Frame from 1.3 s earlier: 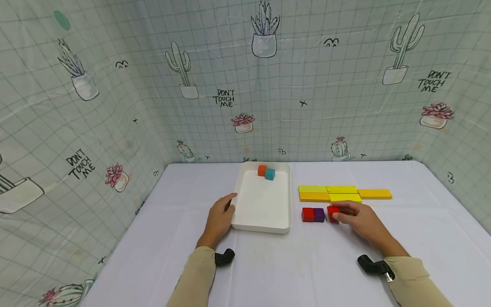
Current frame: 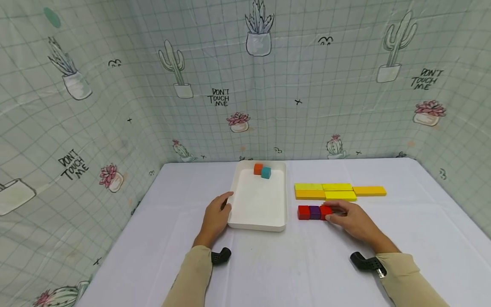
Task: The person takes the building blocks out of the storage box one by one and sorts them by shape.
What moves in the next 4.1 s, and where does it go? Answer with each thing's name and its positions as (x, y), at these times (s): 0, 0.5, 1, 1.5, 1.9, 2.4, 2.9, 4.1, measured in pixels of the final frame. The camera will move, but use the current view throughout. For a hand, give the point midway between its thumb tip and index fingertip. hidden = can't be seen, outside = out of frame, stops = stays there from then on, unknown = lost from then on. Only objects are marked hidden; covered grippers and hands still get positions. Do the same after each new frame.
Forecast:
right hand: (324, 209) (330, 196) (292, 177) (272, 165) (270, 164) (266, 164) (267, 170) (264, 170)

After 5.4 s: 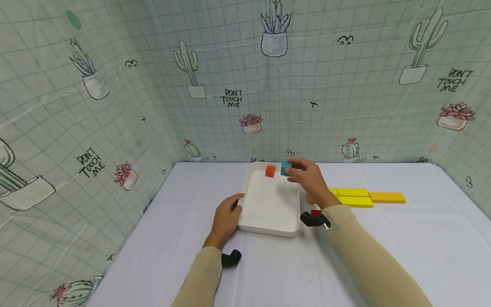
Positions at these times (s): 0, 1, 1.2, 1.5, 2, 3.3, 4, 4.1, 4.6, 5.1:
teal cube block: (286, 169) (312, 174) (318, 177) (335, 179) (352, 191) (354, 215) stops
right hand: (288, 164) (315, 169) (322, 171) (339, 173) (353, 185) (357, 208) (352, 214) (351, 214) (351, 214) (362, 203)

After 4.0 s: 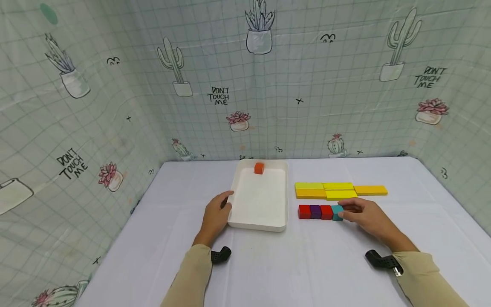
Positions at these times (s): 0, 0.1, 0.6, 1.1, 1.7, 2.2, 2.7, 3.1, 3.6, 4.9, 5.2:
right hand: (337, 207) (337, 207) (336, 208) (347, 196) (319, 177) (295, 166) (279, 162) (271, 159) (260, 165) (260, 170) (261, 171)

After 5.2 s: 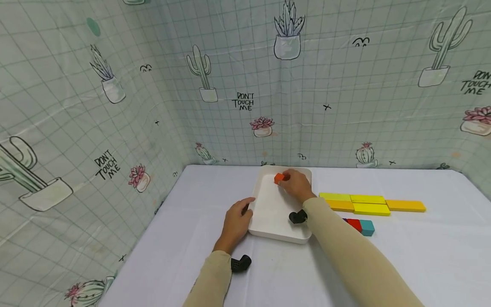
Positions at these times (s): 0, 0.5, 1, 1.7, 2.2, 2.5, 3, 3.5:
orange cube block: (279, 178) (280, 176) (279, 177) (290, 170) (320, 180) (340, 187) (381, 211) (387, 223)
right hand: (283, 178) (283, 175) (283, 174) (293, 166) (323, 174) (345, 181) (383, 207) (388, 217)

